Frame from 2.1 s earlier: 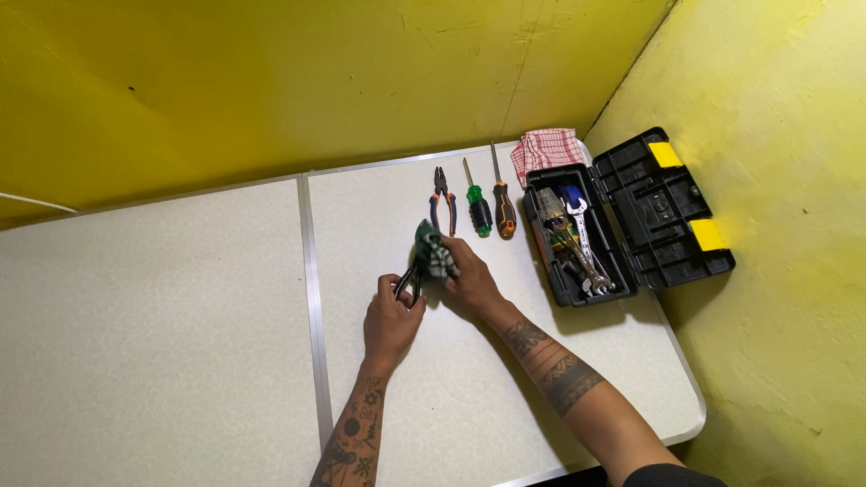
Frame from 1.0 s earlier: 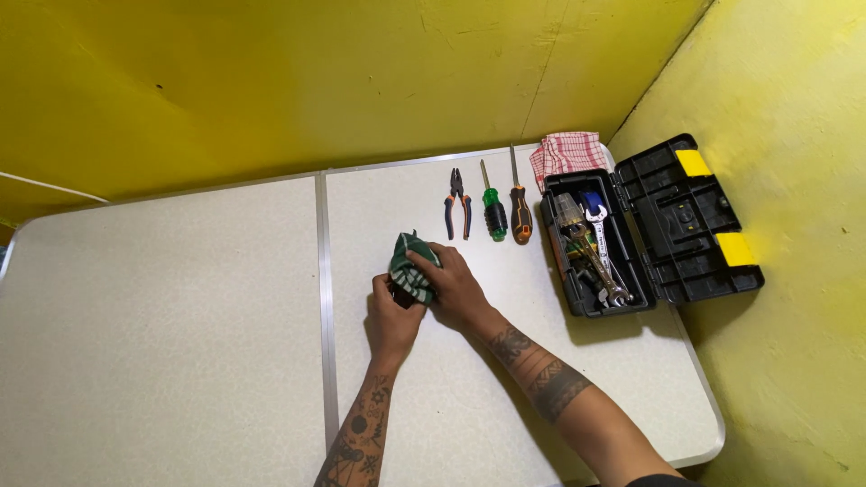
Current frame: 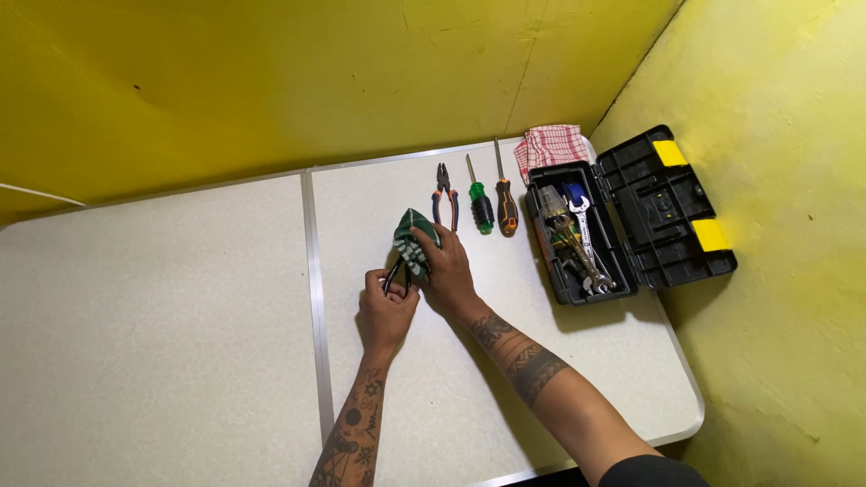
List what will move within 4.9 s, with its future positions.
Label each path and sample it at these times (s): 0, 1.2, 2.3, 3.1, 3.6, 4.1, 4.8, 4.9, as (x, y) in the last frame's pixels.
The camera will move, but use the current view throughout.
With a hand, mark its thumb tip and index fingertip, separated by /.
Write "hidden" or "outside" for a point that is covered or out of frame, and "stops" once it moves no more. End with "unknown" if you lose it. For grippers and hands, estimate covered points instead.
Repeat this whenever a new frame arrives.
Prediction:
black needle-nose pliers: (399, 268) (403, 273) (464, 273) (441, 270) (444, 269) (448, 256) (436, 272) (432, 274)
green and white checked cloth: (413, 241) (427, 256) (483, 231) (459, 254) (466, 253) (479, 227) (449, 246) (444, 249)
left hand: (412, 292)/(393, 278) (414, 296)/(396, 283) (466, 268)/(476, 296) (432, 275)/(452, 299) (435, 260)/(442, 283) (437, 258)/(447, 281) (424, 257)/(442, 255) (422, 258)/(440, 258)
right hand: (412, 264)/(412, 229) (429, 271)/(436, 252) (478, 240)/(490, 228) (466, 257)/(469, 243) (469, 262)/(476, 248) (475, 236)/(491, 220) (456, 261)/(453, 228) (447, 264)/(441, 233)

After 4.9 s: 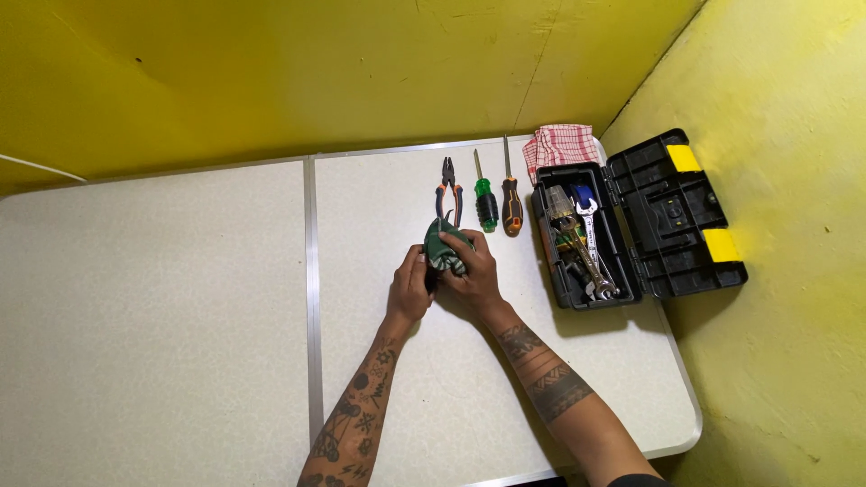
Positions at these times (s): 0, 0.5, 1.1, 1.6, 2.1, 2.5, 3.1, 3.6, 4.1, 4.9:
black needle-nose pliers: (430, 275) (436, 270) (434, 263) (432, 266) (433, 258) (447, 268) (451, 276) (446, 286) (428, 283) (454, 286)
green and white checked cloth: (444, 249) (452, 242) (456, 242) (449, 244) (459, 242) (469, 250) (465, 254) (457, 258) (457, 253) (461, 248)
left hand: (420, 257)/(439, 259) (423, 258)/(437, 250) (419, 259)/(439, 253) (421, 263)/(441, 257) (422, 263)/(441, 257) (438, 275)/(456, 271) (445, 279)/(454, 275) (439, 278)/(450, 277) (423, 294)/(435, 295) (447, 275)/(460, 290)
right hand: (446, 265)/(441, 233) (459, 260)/(449, 229) (467, 260)/(458, 228) (456, 261)/(448, 231) (465, 261)/(461, 228) (474, 251)/(473, 239) (457, 248)/(468, 245) (448, 245)/(460, 252) (453, 239)/(464, 245) (459, 238)/(466, 242)

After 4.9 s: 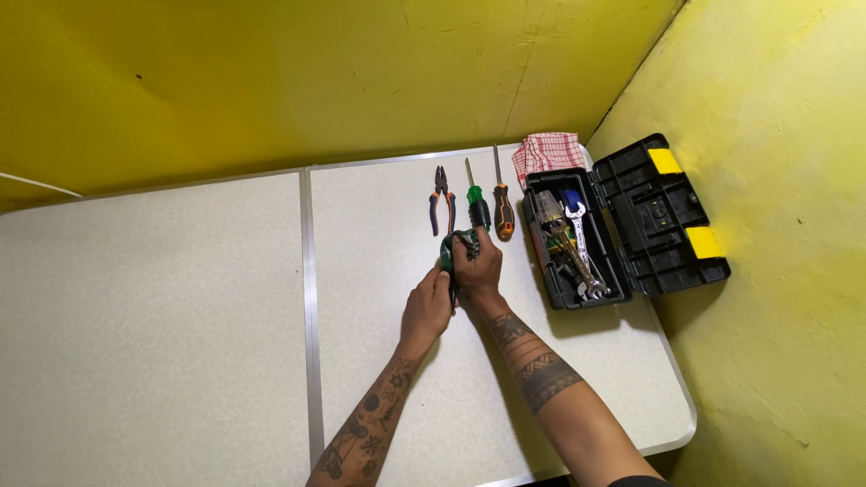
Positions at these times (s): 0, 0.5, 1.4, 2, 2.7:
black needle-nose pliers: (452, 284) (449, 292) (435, 275) (423, 268) (425, 254)
left hand: (444, 273)/(458, 288) (447, 288)/(459, 302) (428, 276)/(442, 289) (425, 290)/(418, 271) (429, 287)/(415, 266)
right hand: (455, 239)/(463, 243) (459, 236)/(465, 239) (455, 232)/(468, 230) (439, 273)/(451, 236) (464, 271)/(450, 235)

